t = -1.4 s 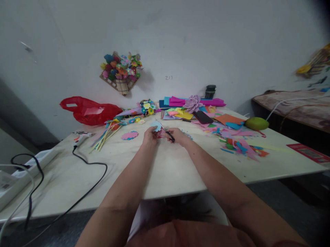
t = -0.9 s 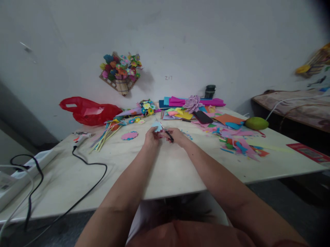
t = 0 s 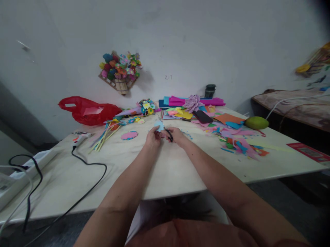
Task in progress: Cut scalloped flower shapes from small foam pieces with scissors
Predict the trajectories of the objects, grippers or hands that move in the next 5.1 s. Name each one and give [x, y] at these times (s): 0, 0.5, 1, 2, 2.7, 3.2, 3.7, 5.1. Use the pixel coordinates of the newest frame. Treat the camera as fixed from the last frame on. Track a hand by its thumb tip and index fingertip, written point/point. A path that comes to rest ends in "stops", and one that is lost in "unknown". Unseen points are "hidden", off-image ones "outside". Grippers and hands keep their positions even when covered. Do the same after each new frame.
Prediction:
black-handled scissors: [166, 132] [166, 131] [166, 131] [173, 127] [172, 127] [171, 130] [167, 131] [167, 132]
left hand: [159, 127]/[158, 126] [160, 127]/[160, 126] [158, 127]/[156, 126] [165, 133]/[164, 130] [165, 130]/[162, 130] [160, 127]/[158, 127] [158, 127]/[155, 127] [157, 128]/[155, 127]
right hand: [159, 132]/[164, 134] [159, 133]/[162, 133] [159, 134]/[163, 134] [168, 130]/[169, 125] [168, 132]/[169, 127] [164, 129]/[167, 131] [163, 132]/[165, 136] [163, 134]/[166, 137]

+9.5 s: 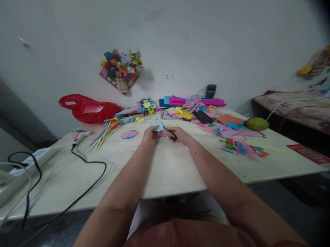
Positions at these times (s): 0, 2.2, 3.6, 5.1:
black-handled scissors: [168, 132] [168, 129] [176, 124] [170, 132]
left hand: [158, 127]/[157, 125] [163, 125]/[161, 128] [165, 127]/[161, 129] [163, 124]/[159, 129]
right hand: [163, 132]/[167, 136] [162, 128]/[166, 133] [169, 124]/[173, 122] [170, 134]/[171, 132]

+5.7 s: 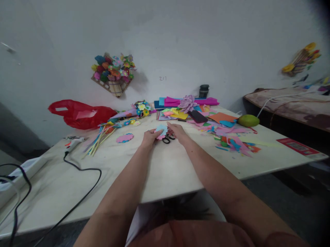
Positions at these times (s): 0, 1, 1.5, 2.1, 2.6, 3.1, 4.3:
light blue foam flower: [162, 130] [177, 128] hidden hidden [176, 127] stops
pink foam flower: [160, 136] [160, 132] [161, 132] [157, 130] [153, 127] stops
left hand: [164, 130]/[160, 134] [164, 130]/[162, 132] [165, 132]/[162, 134] [160, 128]/[157, 132] [157, 127]/[154, 129] stops
right hand: [167, 123]/[166, 129] [180, 125]/[184, 122] [165, 130]/[165, 132] [166, 132]/[167, 132] [169, 137]/[166, 135] unknown

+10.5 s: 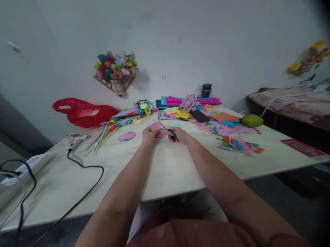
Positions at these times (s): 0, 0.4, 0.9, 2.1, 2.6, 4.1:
left hand: [162, 128]/[158, 127] [166, 133]/[164, 130] [167, 135]/[166, 132] [161, 127]/[158, 127] stops
right hand: [163, 132]/[167, 135] [164, 130]/[168, 127] [167, 129]/[169, 124] [163, 132]/[166, 135] stops

